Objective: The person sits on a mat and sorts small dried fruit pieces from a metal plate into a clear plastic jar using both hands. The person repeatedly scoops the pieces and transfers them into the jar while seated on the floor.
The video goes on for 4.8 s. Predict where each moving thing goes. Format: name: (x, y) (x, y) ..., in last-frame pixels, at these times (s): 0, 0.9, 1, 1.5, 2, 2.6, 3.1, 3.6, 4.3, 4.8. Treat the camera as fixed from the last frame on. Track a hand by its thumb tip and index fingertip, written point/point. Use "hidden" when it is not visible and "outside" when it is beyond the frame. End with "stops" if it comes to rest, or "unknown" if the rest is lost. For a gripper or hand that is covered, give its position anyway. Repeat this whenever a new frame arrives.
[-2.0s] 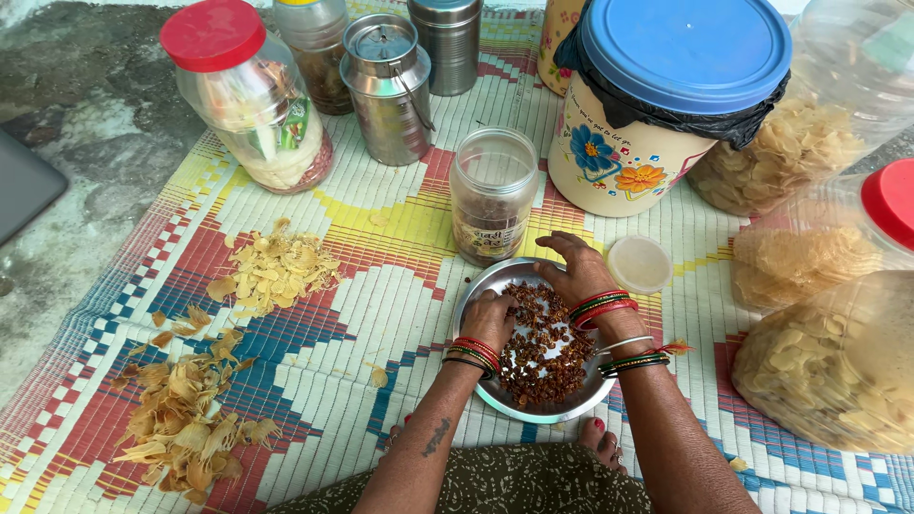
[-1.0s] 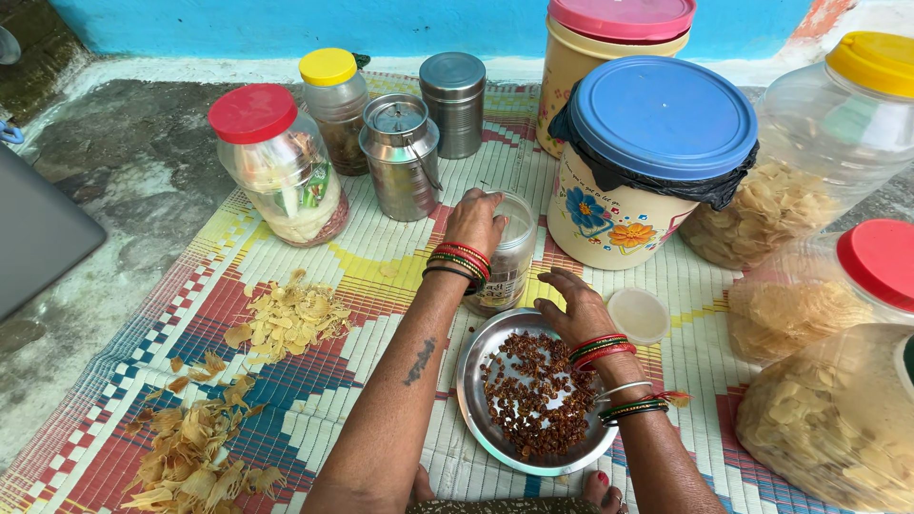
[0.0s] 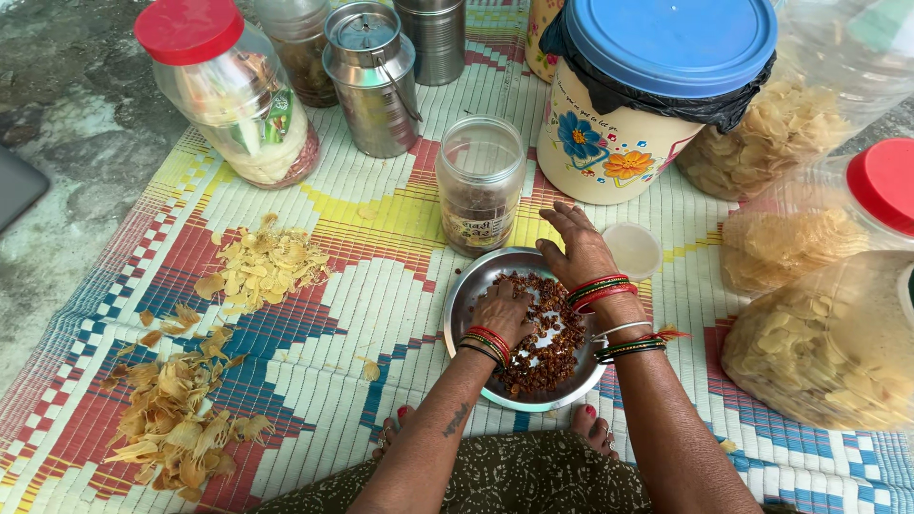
left hand: (531, 330)/(527, 299) (509, 319)/(511, 309) (511, 301)/(511, 292) (497, 155)/(496, 144) (504, 233)/(502, 236) (497, 316)/(501, 288) (494, 314)/(496, 286) (492, 313)/(494, 283) (482, 299)/(480, 253) (487, 296)/(487, 245)
right hand: (540, 244)/(545, 212) (537, 249)/(543, 216) (537, 251)/(541, 217) (536, 253)/(540, 217) (539, 262)/(538, 235) (568, 294)/(558, 284) (539, 332)/(535, 300) (538, 328)/(533, 317) (497, 165)/(495, 153) (537, 245)/(535, 241)

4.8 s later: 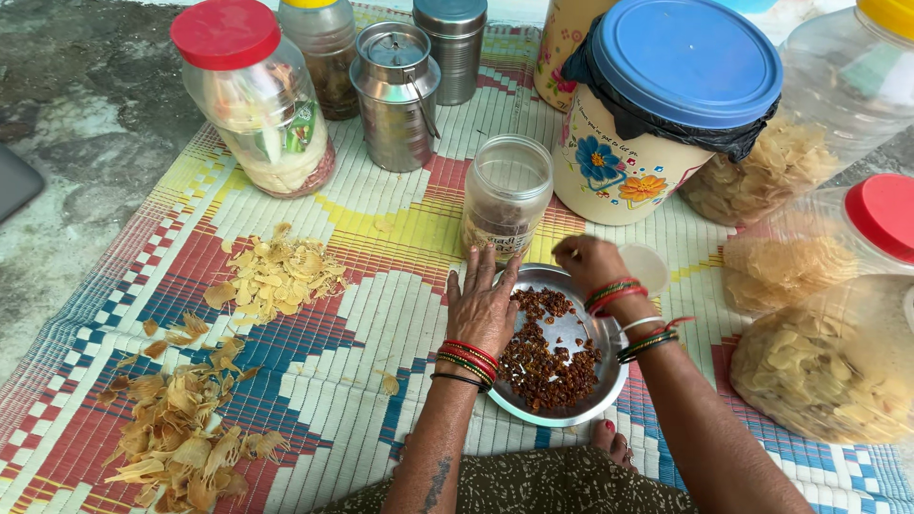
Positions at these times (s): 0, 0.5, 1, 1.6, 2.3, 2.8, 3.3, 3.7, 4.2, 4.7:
left hand: (514, 305)/(517, 254) (516, 304)/(518, 257) (516, 306)/(518, 259) (515, 307)/(517, 258) (507, 297)/(503, 247) (510, 292)/(496, 244) unknown
right hand: (559, 256)/(556, 252) (550, 321)/(549, 292) (541, 324)/(532, 312) (547, 299)/(544, 292) (543, 173)/(542, 166) (531, 303)/(528, 298) (527, 327)/(507, 307) (523, 323)/(509, 311) (526, 302)/(525, 297) (528, 170)/(526, 157)

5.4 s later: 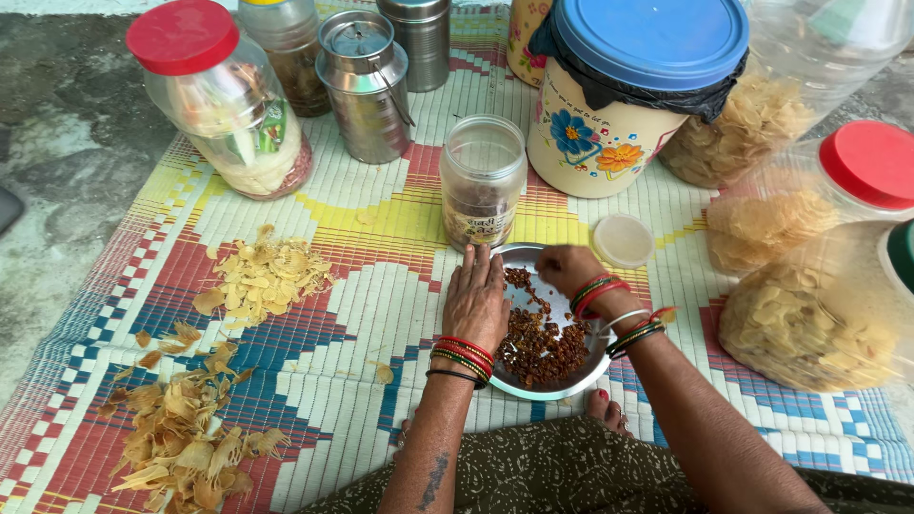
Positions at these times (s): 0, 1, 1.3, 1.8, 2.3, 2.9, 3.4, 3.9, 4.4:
left hand: (507, 303)/(494, 254) (506, 304)/(491, 259) (502, 301)/(486, 257) (504, 299)/(488, 255) (506, 287)/(491, 242) (492, 288)/(477, 246) (494, 290)/(478, 247) (494, 291)/(478, 248) (502, 295)/(486, 251)
right hand: (543, 273)/(540, 268) (525, 337)/(515, 317) (523, 347)/(509, 320) (536, 321)/(530, 314) (516, 178)/(513, 167) (525, 202)/(525, 194) (509, 293)/(508, 287) (524, 303)/(524, 298) (532, 313)/(529, 307)

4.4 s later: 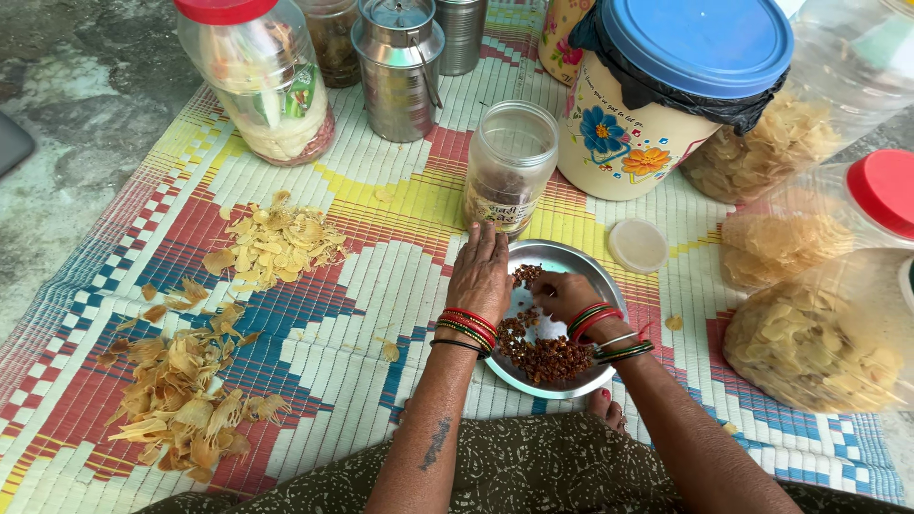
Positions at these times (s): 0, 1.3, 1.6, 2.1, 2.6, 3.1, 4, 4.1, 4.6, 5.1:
right hand: (539, 301)/(536, 295) (533, 288)/(531, 281) (550, 137)/(546, 128) (568, 197)/(564, 193) (533, 280)/(528, 266) (555, 272)/(553, 268) (515, 291)/(502, 263) (513, 289)/(505, 263) (519, 298)/(518, 295) (540, 144)/(538, 138)

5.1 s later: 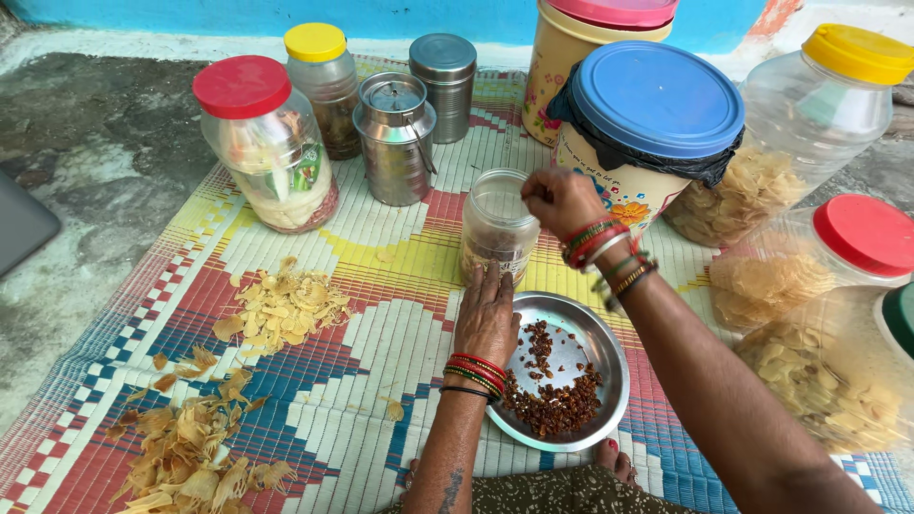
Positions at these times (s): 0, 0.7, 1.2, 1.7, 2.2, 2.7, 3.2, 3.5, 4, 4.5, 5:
left hand: (517, 317)/(505, 274) (526, 319)/(517, 278) (530, 323)/(522, 284) (528, 325)/(519, 285) (524, 325)/(515, 285) (524, 324)/(514, 287) (523, 322)/(513, 283) (519, 323)/(507, 283) (510, 318)/(497, 278) (514, 339)/(512, 311) (523, 390)/(533, 360)
right hand: (531, 201)/(529, 195) (556, 350)/(553, 346) (575, 394)/(566, 365) (556, 373)/(544, 357) (546, 389)/(531, 361) (543, 381)/(536, 371) (553, 344)/(551, 339) (554, 240)/(552, 235) (542, 192)/(537, 188) (547, 327)/(540, 323) (562, 345)/(556, 340)

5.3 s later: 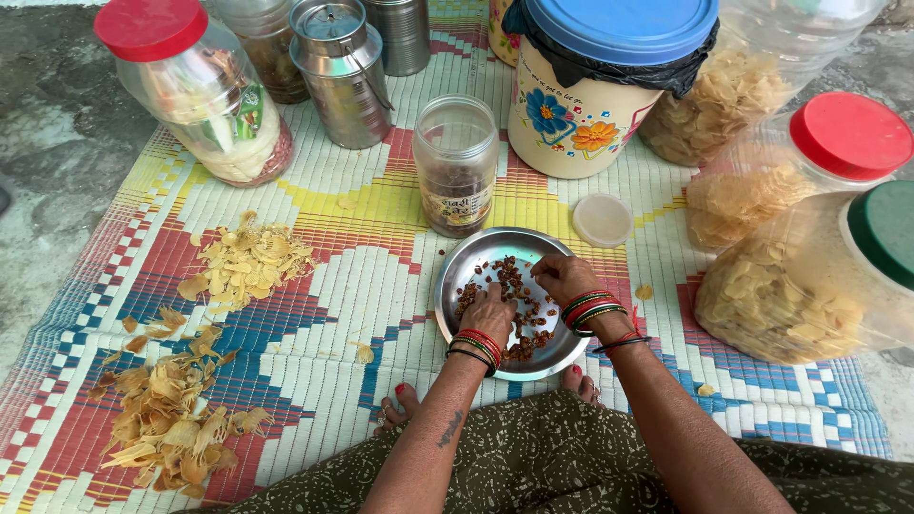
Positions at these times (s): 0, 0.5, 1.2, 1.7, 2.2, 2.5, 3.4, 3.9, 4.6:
round steel plate: (514, 303) (514, 303) (514, 303) (514, 303) (514, 303) (539, 278) stops
left hand: (497, 324)/(512, 311) (502, 315)/(508, 310) (486, 143)/(483, 132) (504, 189)/(497, 187) (537, 386)/(536, 362) (495, 340)/(504, 333) (516, 320)/(526, 312) (508, 252)/(511, 246) (498, 160)/(497, 147)
right hand: (539, 280)/(537, 274) (548, 281)/(542, 245) (524, 215)/(518, 172) (539, 211)/(530, 176) (542, 221)/(536, 192) (543, 223)/(536, 196) (542, 233)/(535, 210) (549, 224)/(544, 203) (534, 208)/(527, 169)

